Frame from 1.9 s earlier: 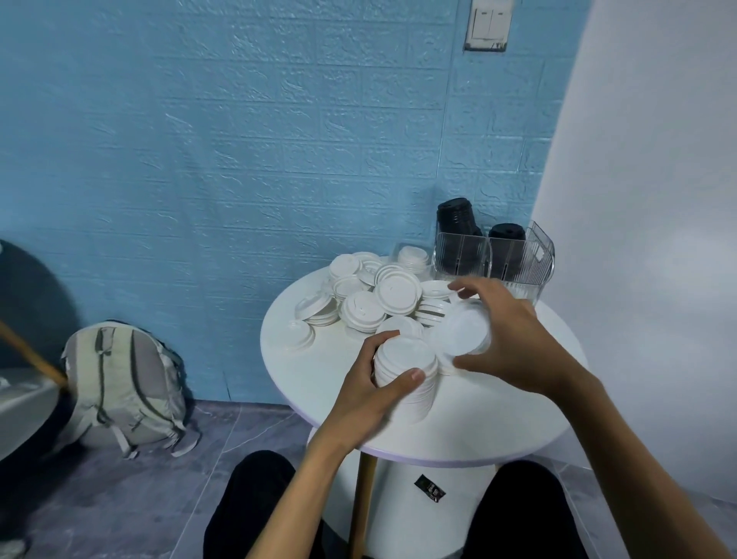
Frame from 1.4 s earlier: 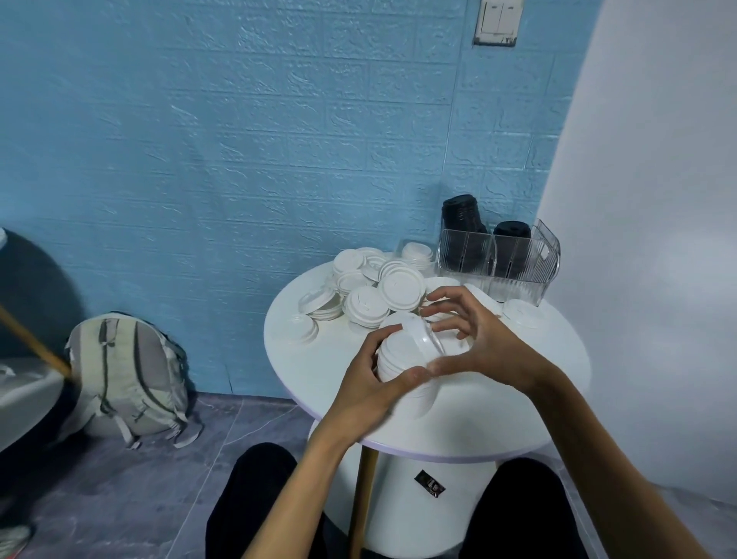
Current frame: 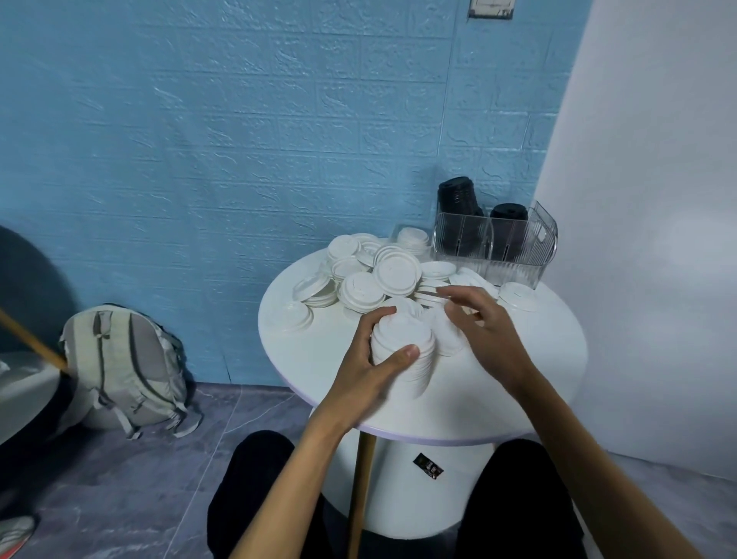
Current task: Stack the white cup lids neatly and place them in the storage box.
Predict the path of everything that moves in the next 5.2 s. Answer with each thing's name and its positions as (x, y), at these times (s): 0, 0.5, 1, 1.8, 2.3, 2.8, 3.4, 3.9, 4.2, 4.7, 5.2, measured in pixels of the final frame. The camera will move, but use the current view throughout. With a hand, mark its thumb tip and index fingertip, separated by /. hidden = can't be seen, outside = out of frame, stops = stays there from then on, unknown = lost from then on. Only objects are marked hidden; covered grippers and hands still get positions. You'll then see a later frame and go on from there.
tall stack of white cup lids: (403, 355) (402, 359) (402, 358) (403, 357) (402, 354) (402, 356) (404, 356) (403, 356) (402, 357) (402, 358) (420, 357)
white cup lid: (444, 326) (445, 327) (419, 313) (401, 326) hidden hidden hidden hidden hidden hidden hidden
white cup lid: hidden hidden hidden hidden (450, 346) (460, 335) (413, 316) (404, 325) (402, 326) (399, 329) hidden
left hand: (415, 353)/(399, 316) (417, 354)/(400, 325) (421, 354)/(391, 307) (417, 342)/(396, 310) (415, 346)/(396, 314) (414, 345)/(395, 313) (417, 348)/(390, 305) (416, 352)/(392, 307) (414, 351)/(397, 311) (412, 352)/(395, 316) (435, 354)/(419, 318)
right hand: (444, 305)/(436, 293) (431, 346)/(441, 323) (426, 323)/(430, 306) (427, 323)/(406, 320) (426, 360)/(438, 341) (463, 333)/(472, 344) (433, 296)/(419, 304) (401, 313)/(404, 308) (403, 317)/(398, 312) (404, 321)/(397, 317) (476, 296)/(467, 290)

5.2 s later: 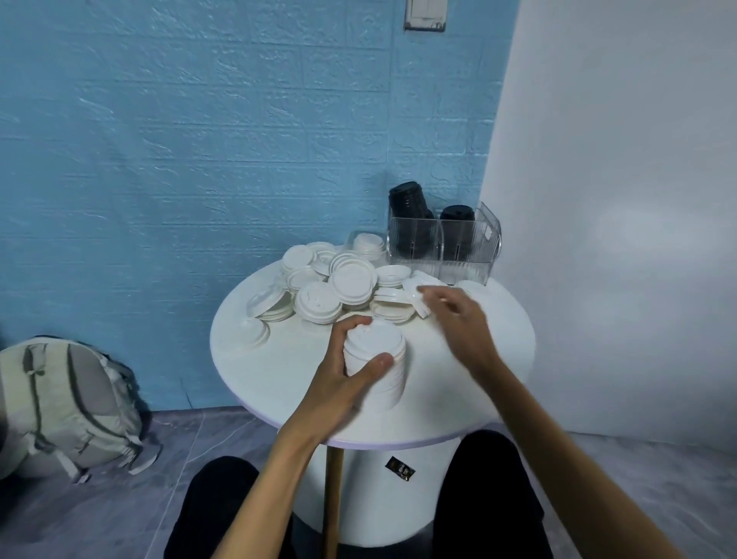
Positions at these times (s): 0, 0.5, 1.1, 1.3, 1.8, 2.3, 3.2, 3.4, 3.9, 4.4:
tall stack of white cup lids: (375, 363) (421, 358) (407, 356) (405, 356) (397, 354) (400, 358) (398, 359) (399, 357) (396, 351) (394, 352)
white cup lid: (473, 290) (471, 293) (477, 290) (465, 285) (398, 327) (399, 334) hidden hidden hidden hidden
white cup lid: hidden (455, 316) (455, 316) (455, 316) hidden hidden (446, 321) (454, 324) (398, 323) (393, 329)
left hand: (389, 358)/(373, 323) (434, 355)/(418, 322) (421, 352)/(402, 319) (420, 356)/(398, 319) (419, 359)/(387, 312) (421, 359)/(390, 313) (419, 361)/(388, 319) (420, 361)/(388, 318) (418, 356)/(378, 311) (415, 353)/(383, 310)
right hand: (428, 297)/(420, 292) (459, 297)/(463, 287) (468, 288)/(480, 288) (463, 282)/(471, 277) (398, 348)/(394, 332) (391, 349)/(392, 340) (434, 331)/(445, 312) (436, 332)/(450, 317) (392, 344)/(387, 311) (391, 332)/(384, 320)

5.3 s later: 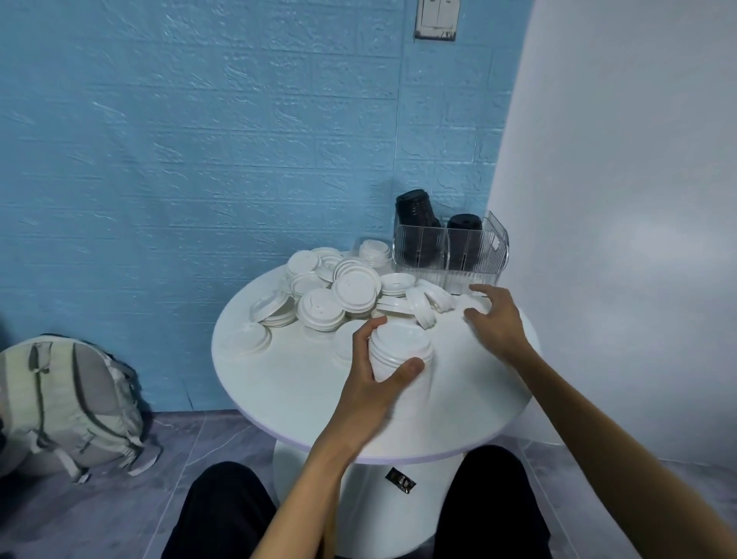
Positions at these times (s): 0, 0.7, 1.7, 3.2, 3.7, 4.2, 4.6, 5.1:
tall stack of white cup lids: (401, 368) (402, 366) (401, 368) (432, 347) (429, 360) (440, 316) (432, 207) (422, 208)
white cup lid: (473, 307) (442, 316) (395, 336) hidden hidden hidden hidden hidden
left hand: (422, 363)/(393, 322) (424, 363)/(392, 323) (405, 342)/(391, 321) (447, 325)/(427, 306) unknown
right hand: (467, 314)/(469, 292) (444, 317)/(452, 301) (397, 340)/(391, 344) (441, 315)/(442, 302) (425, 354)/(420, 327) (447, 282)/(439, 271) (437, 174)/(445, 172) (424, 178)/(436, 183)

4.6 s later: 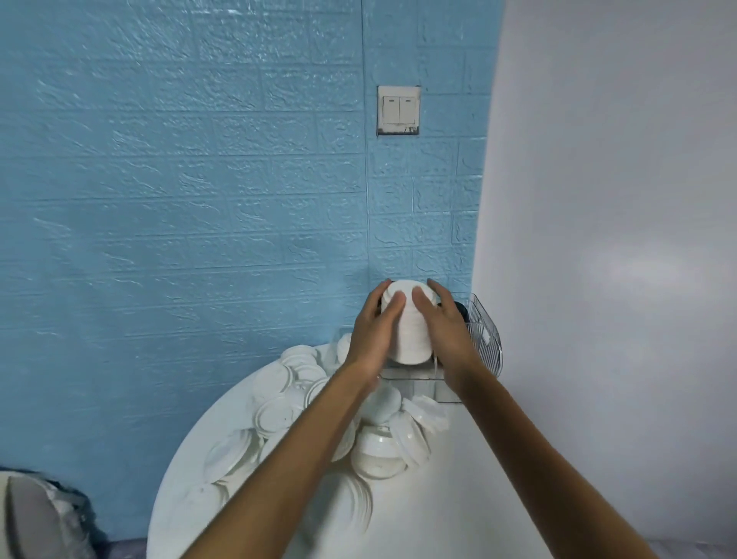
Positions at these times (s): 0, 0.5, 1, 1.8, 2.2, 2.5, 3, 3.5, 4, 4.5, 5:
tall stack of white cup lids: (410, 322) (401, 312) (397, 331) (397, 357) stops
short stack of white cup lids: (339, 505) (339, 505) (339, 505) (339, 505) (339, 505) (339, 505) (339, 505) (333, 505) (340, 508) outside outside
left hand: (402, 294)/(396, 279) (397, 283)/(390, 278) (396, 298)/(391, 295) (391, 345)/(388, 324) (387, 317)/(378, 294) (360, 322)/(353, 290) (305, 504)/(307, 481) (293, 528)/(292, 510) (289, 528)/(287, 508) outside/(332, 542) (293, 558)/(299, 531)
right hand: (412, 291)/(422, 281) (399, 284)/(413, 282) (396, 301)/(405, 298) (395, 346)/(399, 335) (394, 318)/(406, 317) (384, 345)/(385, 327) (326, 535)/(329, 499) outside/(333, 488) (336, 558)/(349, 511) outside (304, 556)/(320, 500)

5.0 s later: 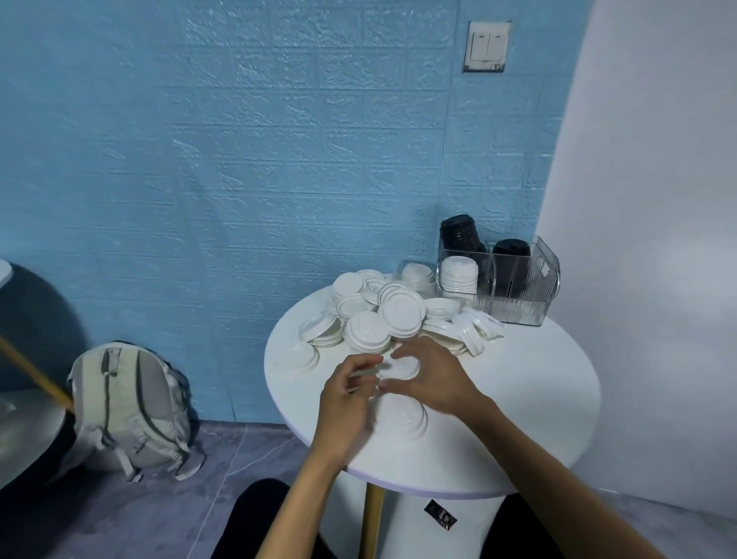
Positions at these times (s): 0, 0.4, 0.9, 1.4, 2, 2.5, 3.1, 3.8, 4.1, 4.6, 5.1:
few nested white cup lids: (400, 368) (411, 366) (417, 359) (405, 409) (404, 408) hidden hidden hidden hidden hidden hidden
few nested white cup lids: (468, 334) (468, 334) (468, 334) (468, 334) (468, 334) (468, 334) (465, 330) (478, 333) (410, 386) (407, 396) (407, 396)
left hand: (377, 378)/(382, 361) (377, 380)/(380, 361) (373, 380)/(380, 361) (369, 378)/(379, 361) (373, 380)/(383, 362) (400, 378)/(397, 358) (430, 438)/(412, 369) (433, 439)/(414, 372) (433, 441)/(396, 347) (420, 435)/(403, 375) (427, 436)/(408, 375)
right hand: (381, 388)/(393, 359) (395, 386)/(410, 359) (401, 378)/(417, 351) (391, 436)/(398, 399) (386, 432)/(397, 401) (395, 402)/(405, 369) (456, 335)/(469, 331) (473, 345)/(484, 338) (422, 409)/(422, 391) (410, 407)/(404, 394) (406, 410)/(416, 398)

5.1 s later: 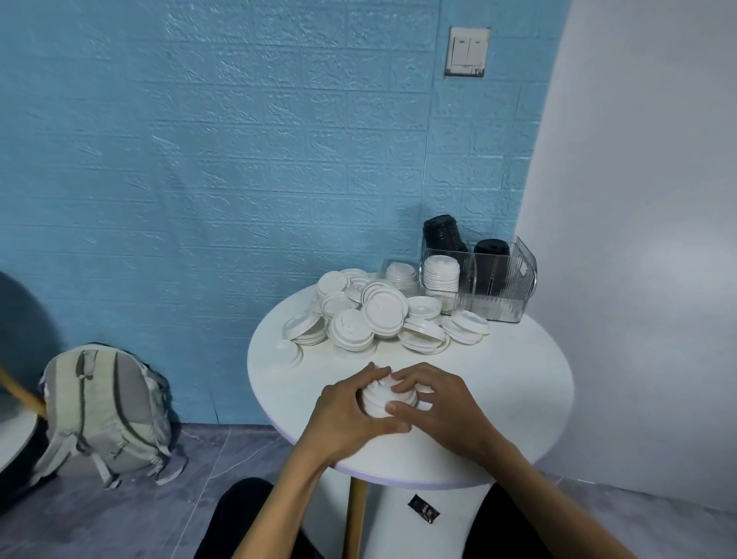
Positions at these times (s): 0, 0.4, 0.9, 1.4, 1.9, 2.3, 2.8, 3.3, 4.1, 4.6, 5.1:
short stack of white cup lids: (388, 401) (389, 402) (390, 399) (389, 395) (390, 396) (389, 396) (384, 396) (387, 401) (384, 393) (378, 391) (380, 387)
few nested white cup lids: (424, 330) (424, 330) (424, 330) (420, 334) (421, 343) (422, 332) (384, 382) (384, 390) hidden hidden hidden
few nested white cup lids: (423, 343) (423, 343) (423, 343) (423, 343) (423, 343) (423, 343) (423, 343) (423, 343) (421, 370) (374, 384) (373, 392)
left hand: (409, 430)/(390, 371) (406, 428)/(390, 368) (407, 421)/(397, 373) (406, 418)/(396, 374) (408, 418)/(396, 373) (408, 418)/(396, 372) (397, 418)/(380, 357) (396, 402)/(387, 363) (398, 405)/(383, 365) (404, 406)/(373, 362) (402, 404)/(376, 359)
right hand: (388, 405)/(398, 393) (395, 407)/(405, 401) (405, 390)/(403, 390) (403, 347)/(418, 327) (401, 359)/(423, 344) (407, 353)/(426, 332) (377, 410)/(379, 380) (390, 393)/(375, 388) (407, 389)/(413, 333) (396, 397)/(382, 369) (378, 383)/(383, 381)

